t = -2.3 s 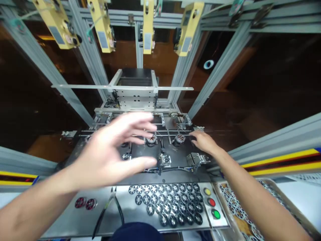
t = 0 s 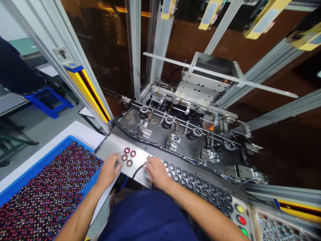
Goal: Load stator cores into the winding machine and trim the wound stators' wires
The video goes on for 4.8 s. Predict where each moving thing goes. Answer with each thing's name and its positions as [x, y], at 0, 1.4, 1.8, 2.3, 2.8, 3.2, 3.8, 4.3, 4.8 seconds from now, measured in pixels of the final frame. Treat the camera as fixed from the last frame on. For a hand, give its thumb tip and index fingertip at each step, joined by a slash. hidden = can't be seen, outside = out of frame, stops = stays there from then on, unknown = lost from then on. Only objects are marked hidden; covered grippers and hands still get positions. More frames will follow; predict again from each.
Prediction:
dark bare stator core: hidden [152, 171] [152, 181] [147, 106] [144, 110] stops
dark bare stator core: hidden hidden hidden hidden hidden hidden hidden [174, 174] [164, 176]
left hand: [121, 163]/[120, 161] [154, 174]/[153, 162] [153, 190]/[156, 174] [135, 166]/[130, 148] [135, 158]/[130, 145] [135, 158]/[130, 145] [136, 159]/[127, 144] [138, 165]/[129, 150] [155, 172]/[155, 166]
right hand: [146, 167]/[144, 165] [160, 176]/[153, 165] [157, 183]/[148, 186] [146, 107]/[146, 107] [142, 110]/[142, 108] [142, 111]/[143, 109] [149, 113]/[143, 107] [173, 180]/[169, 177] [162, 180]/[161, 178]

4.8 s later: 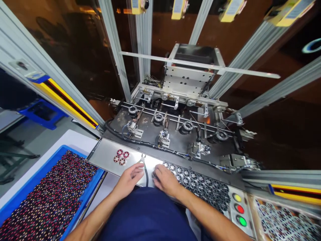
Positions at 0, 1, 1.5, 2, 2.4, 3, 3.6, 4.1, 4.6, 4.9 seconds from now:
dark bare stator core: [155, 174] [145, 183] [158, 114] [158, 116] stops
dark bare stator core: hidden hidden hidden hidden hidden [171, 173] [161, 172] [163, 174] [186, 167] [191, 125]
left hand: [144, 172]/[146, 165] [147, 191]/[150, 175] [138, 165]/[138, 157] [137, 163]/[137, 158] [138, 163]/[138, 159] [157, 179]/[163, 172] [163, 177]/[162, 175] [161, 179]/[158, 172] [167, 183]/[168, 170] [166, 193]/[175, 187]
right hand: [155, 178]/[153, 177] [150, 184]/[146, 187] [159, 120]/[159, 125] [157, 118]/[156, 116] [156, 118]/[156, 116] [166, 123]/[157, 120] [173, 169]/[166, 159] [166, 183]/[161, 168] [188, 171]/[183, 178] [193, 124]/[193, 128]

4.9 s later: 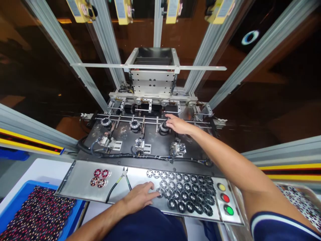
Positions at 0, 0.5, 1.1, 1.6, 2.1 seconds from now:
dark bare stator core: [165, 126] [164, 126] [163, 126] [165, 126] [154, 130]
dark bare stator core: [160, 192] [150, 191] [129, 181] [122, 184] [128, 191]
left hand: [152, 203]/[160, 195] [151, 198]/[151, 193] [128, 186]/[128, 179] [119, 189]/[122, 179] [126, 203]/[122, 190]
right hand: [165, 124]/[167, 128] [163, 128]/[161, 125] [162, 129]/[161, 127] [173, 130]/[164, 128] [135, 204]/[118, 179]

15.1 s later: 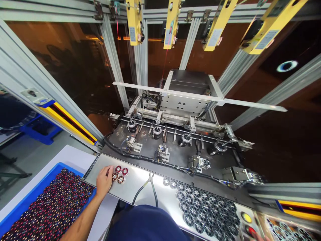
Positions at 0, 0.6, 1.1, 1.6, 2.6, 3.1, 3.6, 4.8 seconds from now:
left hand: [114, 168]/[113, 166] [104, 169]/[106, 168] [91, 178]/[94, 176] [125, 133]/[126, 129] [133, 133]/[134, 125] [137, 129]/[136, 123] [156, 139]/[159, 131] [155, 141]/[158, 132]

